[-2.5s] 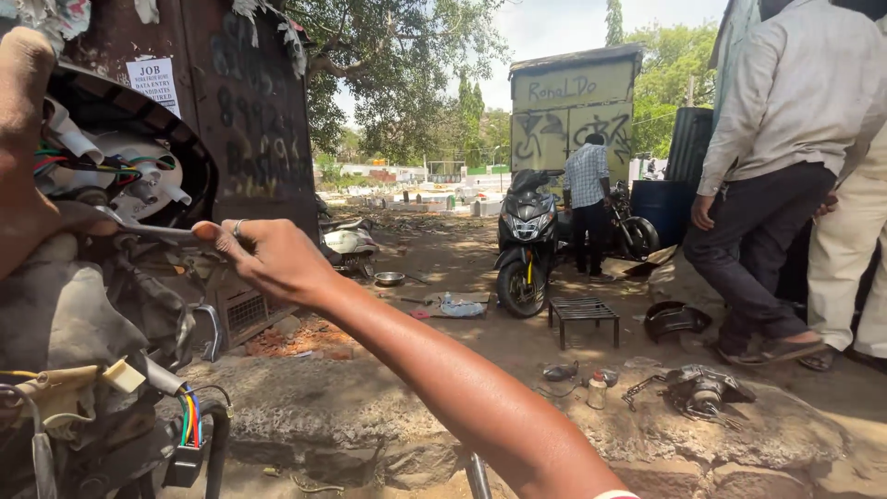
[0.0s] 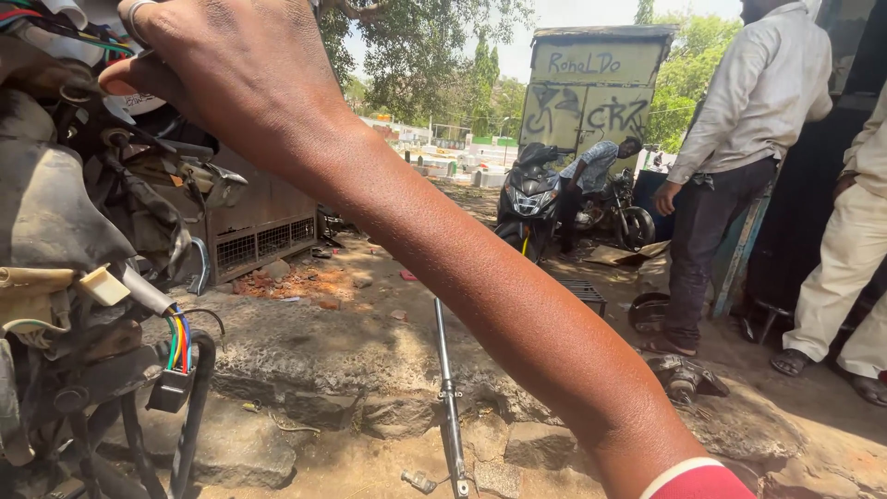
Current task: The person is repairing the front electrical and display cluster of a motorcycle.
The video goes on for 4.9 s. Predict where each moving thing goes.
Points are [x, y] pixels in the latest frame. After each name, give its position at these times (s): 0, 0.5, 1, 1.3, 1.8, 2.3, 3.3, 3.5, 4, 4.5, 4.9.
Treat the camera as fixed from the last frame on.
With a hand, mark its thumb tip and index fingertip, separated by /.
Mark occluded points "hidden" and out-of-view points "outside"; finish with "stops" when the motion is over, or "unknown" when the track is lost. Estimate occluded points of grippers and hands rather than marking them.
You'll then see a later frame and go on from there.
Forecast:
silver ring spanner: hidden hidden outside [208, 18] [216, 109] [211, 135] [208, 101] [219, 141] [243, 61] [198, 39] [248, 67]
instrument cluster with black cowl: hidden hidden outside outside [65, 20] [56, 19] [67, 7] [99, 20] [80, 12] outside outside
right hand: [101, 76]/[153, 27] [118, 80]/[151, 14] [116, 68]/[118, 3] [145, 66]/[87, 9] [143, 108]/[160, 100] [129, 136]/[127, 118] [149, 121]/[135, 78] [168, 145]/[154, 98] [131, 104]/[142, 59] [127, 80]/[154, 16] [151, 122]/[215, 64]

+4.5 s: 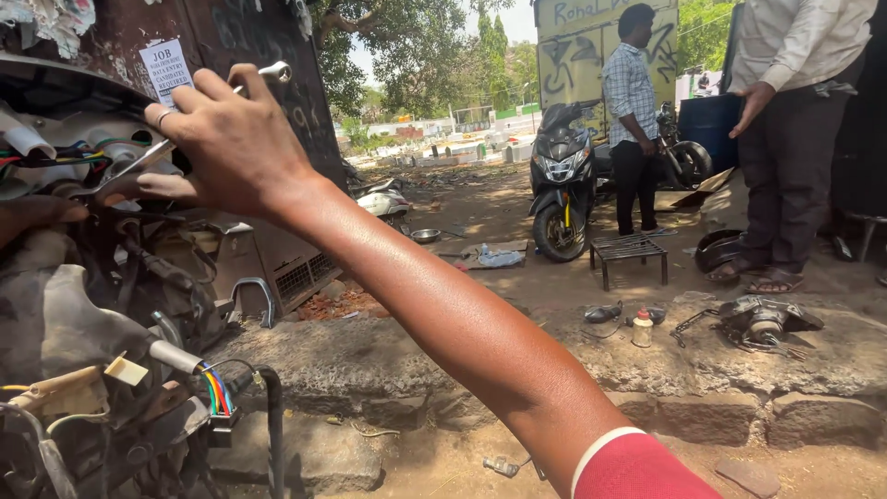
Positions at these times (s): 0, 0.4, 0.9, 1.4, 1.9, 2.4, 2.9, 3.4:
silver ring spanner: [187, 132] [230, 141] [243, 158] [241, 178] [250, 162] [255, 170] [250, 181] [256, 189]
instrument cluster with black cowl: [62, 139] [104, 147] [115, 130] [132, 140] [116, 136] [126, 143] [130, 144] [109, 149]
left hand: [105, 215]/[35, 144] outside [23, 125]/outside [32, 142]/outside [90, 196]/outside [19, 159]/outside [54, 185]/outside outside
right hand: [143, 183]/[149, 125] [170, 210]/[204, 148] [179, 199]/[227, 166] [223, 203]/[230, 170] [212, 177]/[246, 144] [218, 185]/[262, 166] [204, 189]/[248, 175] [225, 193]/[252, 182]

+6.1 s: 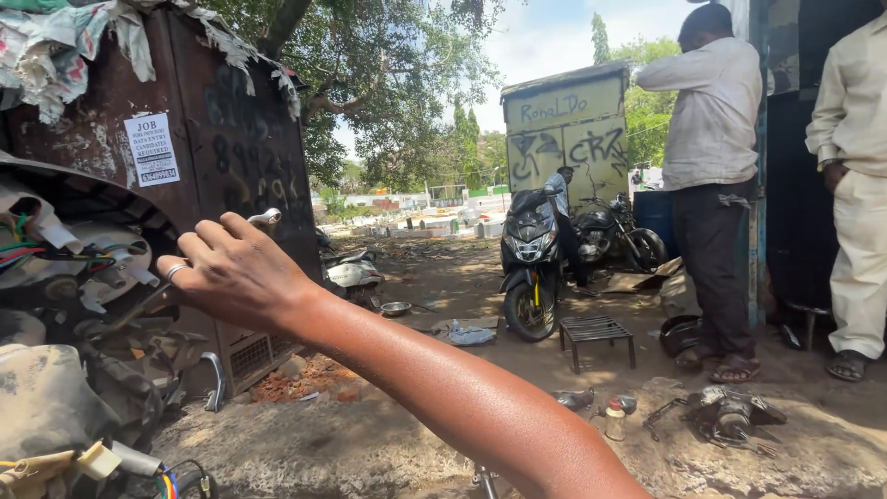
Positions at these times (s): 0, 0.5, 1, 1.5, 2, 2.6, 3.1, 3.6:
silver ring spanner: [191, 266] [177, 255] [214, 235] [188, 197] [205, 220] [220, 235] [224, 238] [224, 247]
right hand: [181, 272]/[186, 270] [171, 253]/[151, 241] [159, 278]/[184, 224] [156, 252]/[169, 201] [183, 267]/[183, 221] [189, 272]/[213, 235] [186, 266]/[224, 237] [196, 275]/[220, 253]

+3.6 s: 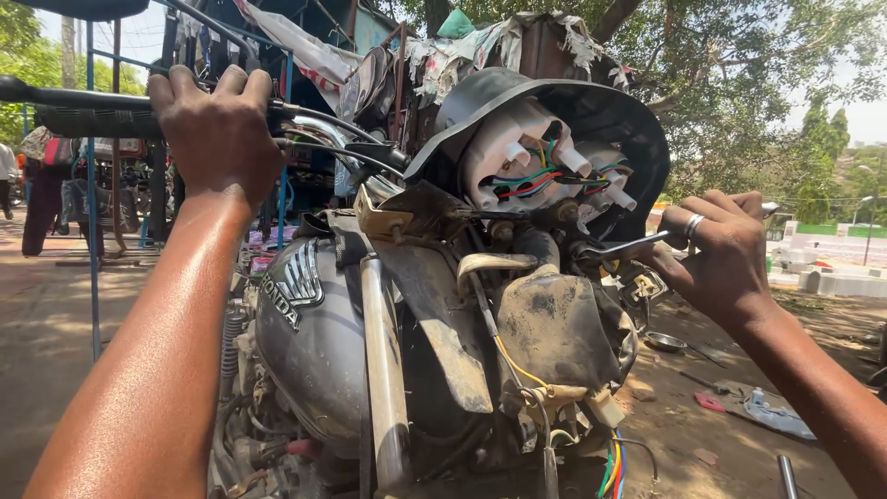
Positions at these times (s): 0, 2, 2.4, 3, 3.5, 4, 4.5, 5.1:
instrument cluster with black cowl: [543, 164] [543, 186] [539, 198] [500, 196] stops
grey rubber wiring boot with connectors: [554, 330] [554, 330] [554, 330] [491, 352] [469, 366] [511, 345] [519, 332] [516, 359]
left hand: [258, 129]/[253, 103] [615, 159]/[541, 104] [595, 151]/[555, 109] [522, 380]/[570, 322] outside/[574, 396] [548, 430]/[555, 375] [595, 491]/[629, 429] [562, 458]/[595, 391]

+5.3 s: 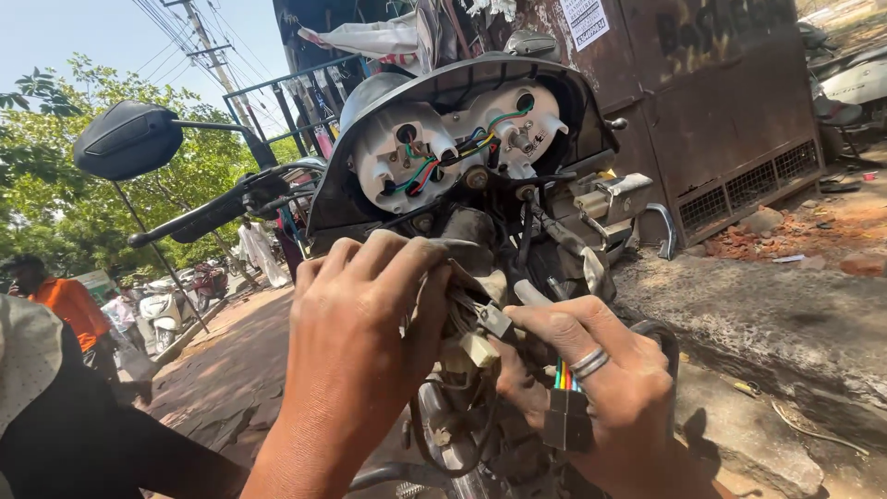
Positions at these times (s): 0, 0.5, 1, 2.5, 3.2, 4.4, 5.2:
black connector with multicoloured wires: [565, 419] hidden hidden [321, 321] [344, 310] [374, 400] [447, 324]
grey rubber wiring boot with connectors: [457, 266] [445, 259] [411, 262] [379, 260] [361, 267] [369, 258] [392, 252]
left hand: [448, 294]/[446, 271] [478, 340]/[485, 302] [465, 354]/[452, 306] [441, 331]/[421, 279] [436, 325]/[406, 300] [439, 329]/[417, 294] [445, 325]/[437, 281]
right hand: [507, 346]/[521, 309] [529, 381]/[513, 327] [524, 386]/[506, 324] [492, 321]/[502, 274] [510, 311]/[552, 261] [552, 347]/[517, 298] [568, 354]/[560, 297]

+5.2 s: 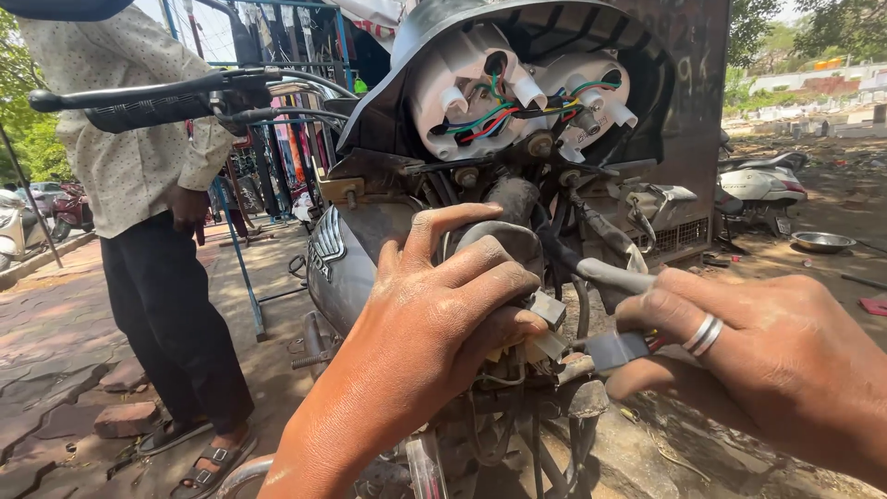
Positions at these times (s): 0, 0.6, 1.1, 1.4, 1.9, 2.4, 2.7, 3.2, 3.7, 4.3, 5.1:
black connector with multicoloured wires: [615, 349] [585, 301] [578, 308] [586, 312] [593, 316] [594, 310] [594, 308] [568, 322] [562, 259] [530, 326] [549, 305]
grey rubber wiring boot with connectors: [502, 247] [500, 250] [496, 244] [505, 241] [520, 251] [526, 246] [530, 242] [512, 256] [494, 274] [489, 265] [474, 266]
left hand: [537, 339]/[533, 289] [549, 326]/[529, 288] [560, 334]/[538, 293] [567, 335]/[546, 291] [559, 328]/[574, 287] [566, 333]/[559, 294] [551, 322]/[541, 274] [502, 275]/[499, 241] [490, 380]/[477, 230] [427, 305]/[424, 273] [476, 425]/[441, 369]
right hand: [632, 388]/[629, 328] [654, 323]/[622, 279] [614, 336]/[605, 303] [608, 364]/[612, 291] [614, 355]/[623, 330] [606, 341]/[607, 321] [612, 348]/[599, 285] [663, 318]/[660, 255] [599, 303]/[577, 288] [575, 397]/[553, 318] [558, 322]/[528, 294]

